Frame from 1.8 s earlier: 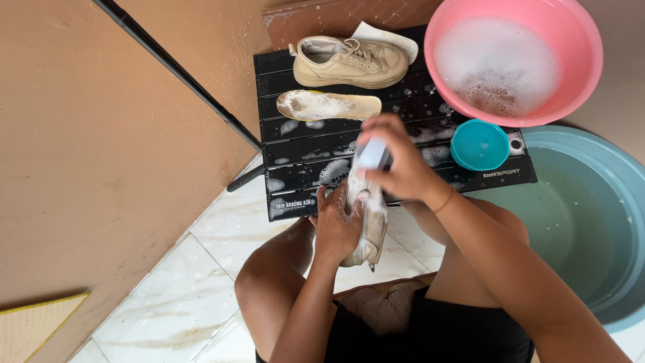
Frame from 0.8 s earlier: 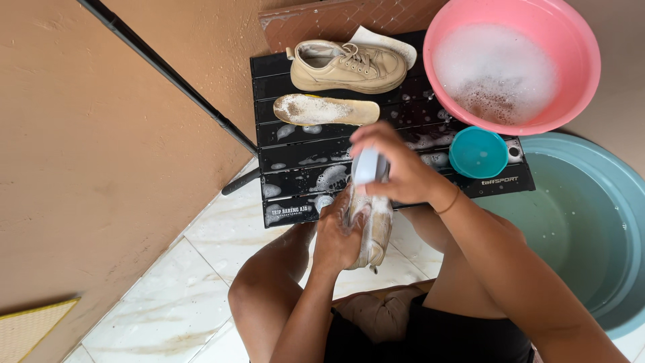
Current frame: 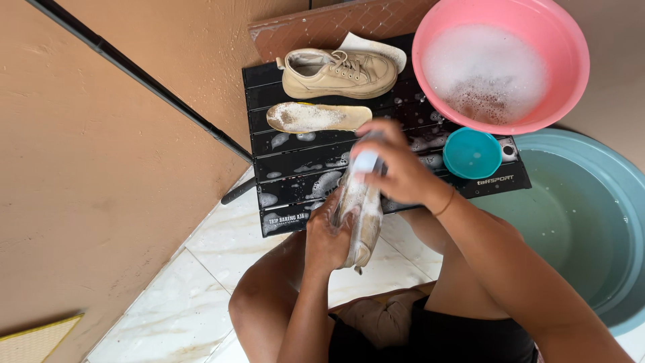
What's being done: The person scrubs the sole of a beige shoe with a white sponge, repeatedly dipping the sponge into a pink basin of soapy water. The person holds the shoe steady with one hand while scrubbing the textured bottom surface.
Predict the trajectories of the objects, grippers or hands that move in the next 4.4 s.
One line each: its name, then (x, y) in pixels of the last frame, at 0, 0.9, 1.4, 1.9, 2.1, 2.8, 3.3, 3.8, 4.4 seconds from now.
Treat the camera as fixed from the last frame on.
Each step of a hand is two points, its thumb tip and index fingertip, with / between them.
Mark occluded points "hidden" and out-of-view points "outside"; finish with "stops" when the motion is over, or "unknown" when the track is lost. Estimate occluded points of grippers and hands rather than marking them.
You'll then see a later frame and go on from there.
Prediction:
pale blue-white scrub brush: (367, 159) (354, 175) (379, 129) (354, 176) (370, 136) (367, 136) (376, 139) (345, 211) (346, 202)
left hand: (355, 212)/(346, 190) (354, 213)/(343, 189) (357, 212)/(344, 188) (357, 212)/(344, 188) (357, 214)/(343, 187) (356, 210)/(346, 189) (350, 229)/(339, 205) (346, 231)/(338, 207) (354, 232)/(335, 204)
right hand: (352, 175)/(351, 154) (344, 194)/(337, 188) (363, 139)/(372, 123) (340, 198)/(337, 177) (351, 148)/(360, 127) (349, 150)/(356, 127) (359, 146)/(372, 129) (338, 230)/(332, 215) (338, 213)/(333, 206)

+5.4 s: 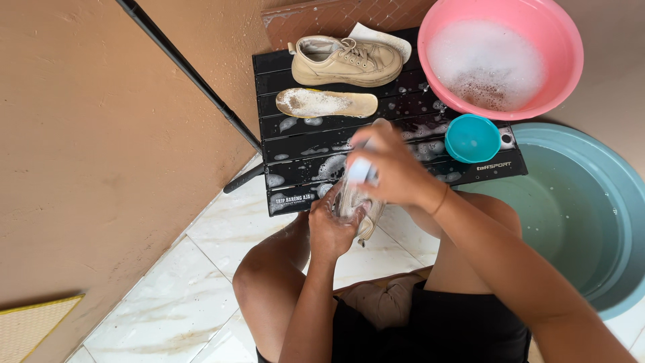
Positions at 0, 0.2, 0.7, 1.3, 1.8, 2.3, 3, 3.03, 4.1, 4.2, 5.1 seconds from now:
soapy beige shoe: (361, 190) (365, 175) (360, 187) (358, 192) (364, 183) (364, 176) (357, 180) (359, 177) (362, 181) (364, 171) (365, 175)
pale blue-white scrub brush: (361, 168) (352, 195) (364, 153) (355, 169) (370, 136) (359, 185) (367, 181) (365, 197) (373, 159) (363, 201) (391, 130)
left hand: (368, 205)/(343, 182) (363, 208)/(340, 184) (372, 208)/(342, 184) (367, 210)/(341, 187) (368, 203)/(342, 180) (364, 205)/(340, 180) (377, 228)/(339, 185) (378, 227)/(340, 184) (381, 221)/(345, 183) (370, 224)/(342, 186) (378, 219)/(343, 182)
right hand: (358, 181)/(350, 167) (350, 209)/(343, 194) (358, 167)/(361, 148) (353, 184)/(351, 164) (365, 150)/(368, 130) (357, 200)/(351, 183) (365, 195)/(360, 179) (367, 198)/(360, 181) (373, 177)/(367, 154) (366, 218)/(352, 204) (378, 144)/(382, 124)

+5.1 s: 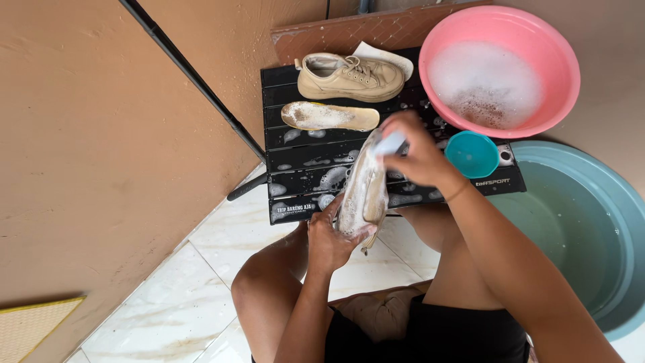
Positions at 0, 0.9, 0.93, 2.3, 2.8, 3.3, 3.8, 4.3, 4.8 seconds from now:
pale blue-white scrub brush: (390, 144) (371, 162) (375, 153) (356, 167) (360, 168) (357, 204) (357, 211) (368, 186) (379, 170)
right hand: (377, 157)/(381, 138) (366, 174)/(367, 157) (363, 178)/(364, 160) (352, 182)/(353, 162) (354, 182)/(355, 164) (354, 224)/(348, 205) (355, 224)/(348, 209) (364, 205)/(361, 180) (375, 188)/(373, 164)

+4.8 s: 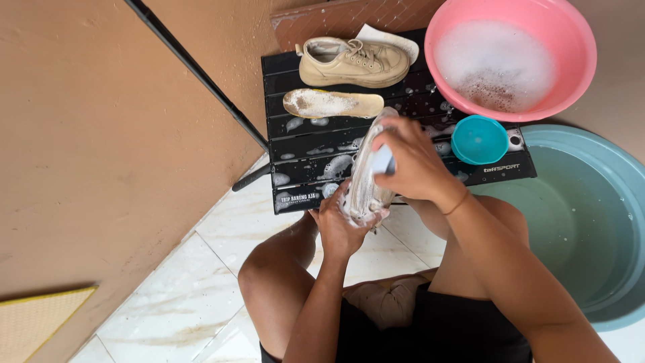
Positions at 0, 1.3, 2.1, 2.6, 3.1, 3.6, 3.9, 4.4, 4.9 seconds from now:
pale blue-white scrub brush: (383, 159) (364, 204) (357, 201) (356, 173) (374, 177) (373, 200) (378, 185) (369, 210) (380, 171)
right hand: (379, 177)/(377, 153) (361, 228)/(358, 204) (355, 219)/(347, 198) (349, 190)/(350, 166) (366, 191)/(365, 174) (366, 225)/(363, 196) (371, 200)/(370, 183) (372, 232)/(360, 206) (377, 189)/(376, 164)

